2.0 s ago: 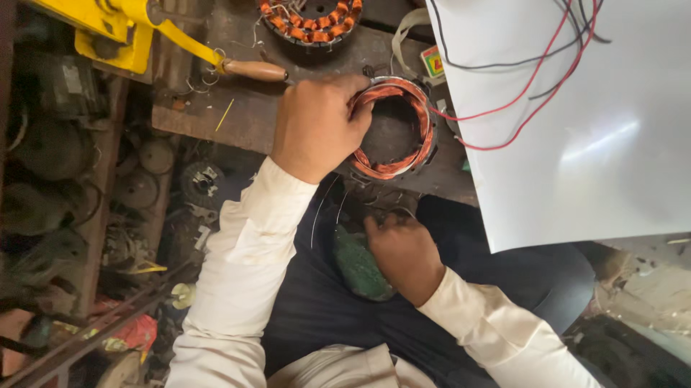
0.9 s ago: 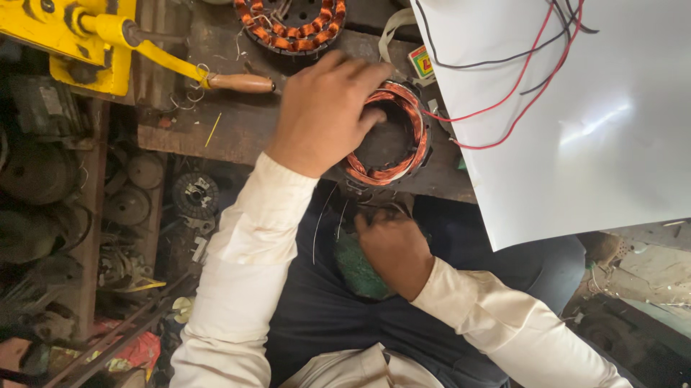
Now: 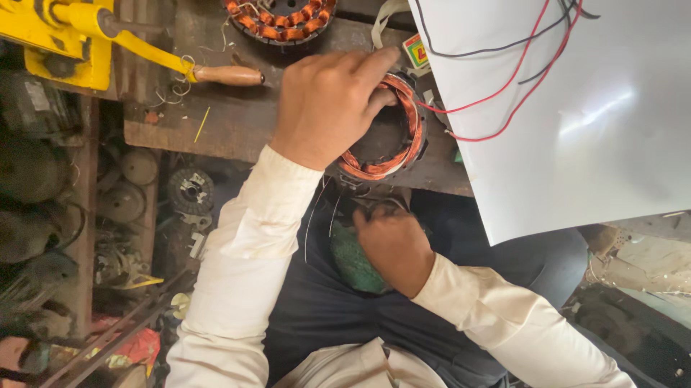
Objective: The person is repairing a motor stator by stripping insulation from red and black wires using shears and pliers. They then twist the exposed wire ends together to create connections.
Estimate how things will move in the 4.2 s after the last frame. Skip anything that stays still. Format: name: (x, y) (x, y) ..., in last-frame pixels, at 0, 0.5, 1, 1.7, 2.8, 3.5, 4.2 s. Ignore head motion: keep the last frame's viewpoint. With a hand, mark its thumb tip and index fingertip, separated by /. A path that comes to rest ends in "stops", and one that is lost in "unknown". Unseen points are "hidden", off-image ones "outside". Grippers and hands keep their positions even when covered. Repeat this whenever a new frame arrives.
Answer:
ring stator with copper windings: (378, 127) (374, 122) (374, 122) (377, 117) (371, 110) (342, 101) (333, 105)
left hand: (392, 99)/(390, 52) (333, 49)/(332, 28) (249, 96)/(252, 90) (343, 171)/(352, 56) (347, 105)/(340, 51) (329, 122)/(282, 85) (482, 159)/(495, 130)
right hand: (374, 231)/(371, 221) (377, 218)/(373, 208) (388, 200)/(384, 190) (365, 211)/(364, 202) (357, 224)/(360, 223) (361, 221)/(364, 222) (356, 214)/(358, 213)

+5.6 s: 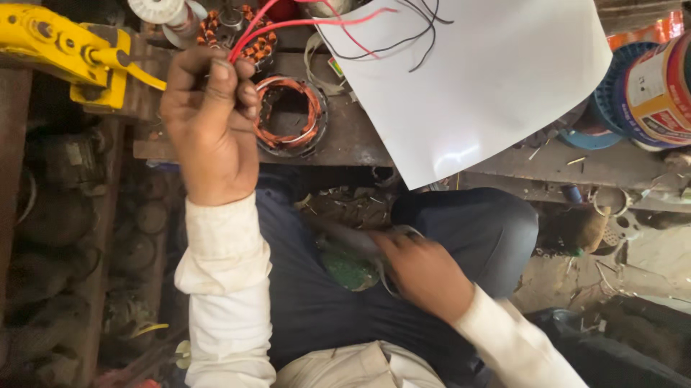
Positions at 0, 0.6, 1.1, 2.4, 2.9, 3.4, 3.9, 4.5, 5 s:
large metal shears: (362, 244) (389, 329) (389, 329) (389, 329) (389, 329) (389, 329) (389, 329) (412, 332) (390, 254)
red insulated wire: (275, 4) (303, 40) (408, 101) (385, 83) (384, 88) (268, 135) (247, 126) (302, 189) (261, 172)
red insulated wire: (302, 23) (316, 60) hidden hidden hidden (272, 134) (245, 140) hidden hidden
left hand: (221, 63)/(218, 61) (234, 83)/(234, 73) (261, 114)/(240, 120) (300, 115)/(317, 88) (290, 117)/(299, 86) (112, 94)/(141, 88) (139, 100)/(164, 82) (250, 142)/(279, 125) (312, 227)/(325, 208)
right hand: (395, 268)/(378, 234) (410, 295)/(393, 265) (293, 136)/(298, 91) (321, 113)/(322, 110) (311, 116)/(310, 111) (330, 172)/(323, 171) (437, 315)/(433, 306) (433, 360)/(438, 314) (379, 306)/(411, 233)

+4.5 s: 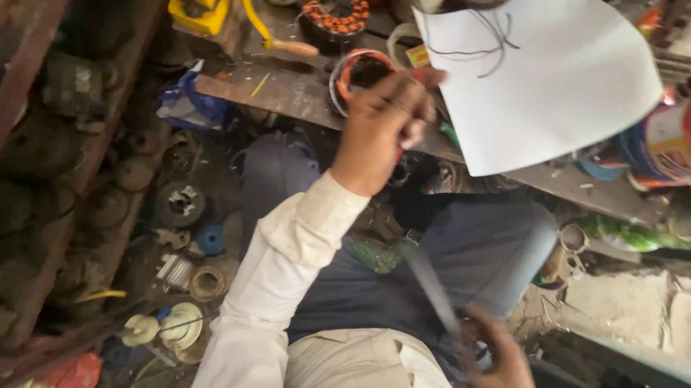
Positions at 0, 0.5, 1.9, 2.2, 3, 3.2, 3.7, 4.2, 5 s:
large metal shears: (448, 318) (492, 217) (448, 321) (448, 321) (448, 321) (448, 321) (461, 319) (531, 248) (523, 173)
red insulated wire: (398, 155) (380, 126) (447, 163) (404, 167) (368, 138) (362, 150) (390, 163) (428, 138) (442, 108)
red insulated wire: hidden hidden (443, 167) (404, 169) (373, 143) (375, 167) (382, 168) (419, 144) (433, 112)
left hand: (413, 88)/(438, 81) (447, 174)/(466, 158) (443, 120)/(460, 129) (365, 70)/(383, 78) (475, 178)/(484, 148) (477, 163)/(481, 149) (450, 150)/(455, 145) (483, 122)/(480, 111) (507, 100)/(504, 93)
right hand: (465, 347)/(472, 305) (460, 271)/(507, 204) (443, 184)/(458, 151) (420, 199)/(396, 201) (475, 178)/(464, 176) (487, 184)/(479, 182) (466, 358)/(477, 336) (527, 300)/(484, 250) (491, 216)/(486, 176)

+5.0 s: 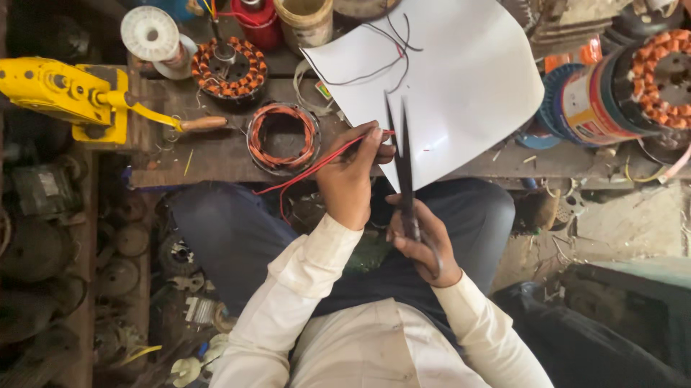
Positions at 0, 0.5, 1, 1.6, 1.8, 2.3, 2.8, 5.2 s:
large metal shears: (407, 199) (381, 221) (373, 247) (456, 209) (458, 201) (440, 192) (432, 187) (408, 195)
red insulated wire: (322, 163) (303, 196) (282, 237) (379, 144) (375, 140) (170, 167) (229, 130) (225, 157)
red insulated wire: (315, 169) (299, 199) (277, 241) (364, 149) (365, 135) (160, 170) (222, 132) (219, 153)
left hand: (373, 139)/(373, 128) (351, 175)/(351, 164) (328, 221)/(329, 207) (372, 209)/(371, 199) (353, 208)/(355, 199) (188, 225)/(185, 212) (214, 181)/(213, 187) (686, 256)/outside
right hand: (396, 242)/(390, 199) (371, 261)/(372, 215) (361, 287)/(371, 230) (434, 218)/(469, 204) (439, 217)/(474, 199) (425, 214)/(457, 194) (421, 214)/(450, 196) (412, 233)/(423, 209)

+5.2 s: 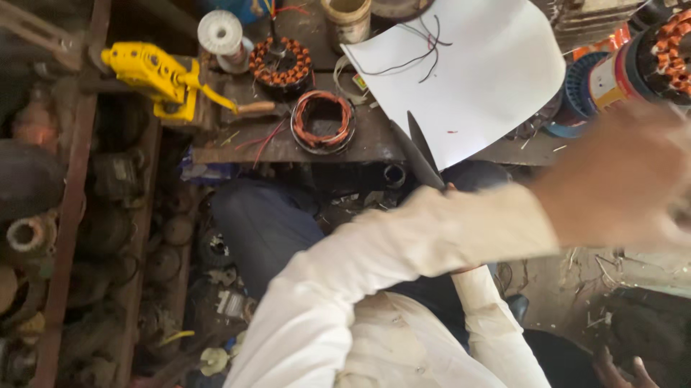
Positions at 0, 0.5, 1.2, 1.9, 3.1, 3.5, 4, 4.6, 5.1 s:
large metal shears: (428, 172) (438, 194) (443, 190) (474, 23) (455, 80) (450, 57) (434, 51) (370, 136) (368, 145)
red insulated wire: (268, 140) (268, 140) (268, 140) (268, 140) (268, 140) (260, 139) (249, 88) (326, 103) (339, 109)
right hand: (431, 217)/(442, 190) (440, 225)/(456, 193) (445, 223)/(463, 189) (447, 62)/(483, 23) (434, 62)/(443, 58) (419, 74)/(460, 43) (396, 102)/(427, 63) (358, 183)/(376, 122) (361, 178)/(371, 125)

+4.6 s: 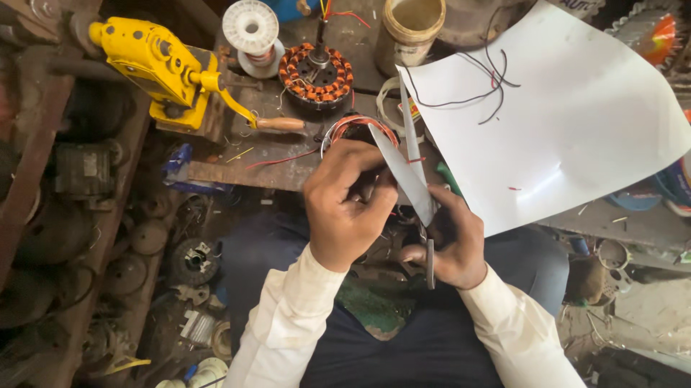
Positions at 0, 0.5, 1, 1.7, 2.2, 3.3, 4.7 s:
large metal shears: (422, 205) (417, 215) (417, 224) (426, 232) (572, 196) (527, 116) (500, 130)
red insulated wire: (383, 167) (400, 178) (397, 194) (382, 202) (382, 213) (314, 195) (371, 223)
left hand: (388, 177)/(387, 156) (391, 195)/(384, 174) (387, 204)/(386, 188) (421, 227)/(399, 210) (434, 216)/(389, 211) (286, 137)/(291, 130) (393, 220)/(393, 214)
right hand: (400, 259)/(430, 189) (402, 250)/(427, 194) (410, 248)/(424, 196) (427, 263)/(424, 210) (514, 208)/(532, 161) (518, 146)/(552, 129) (414, 233)/(416, 222)

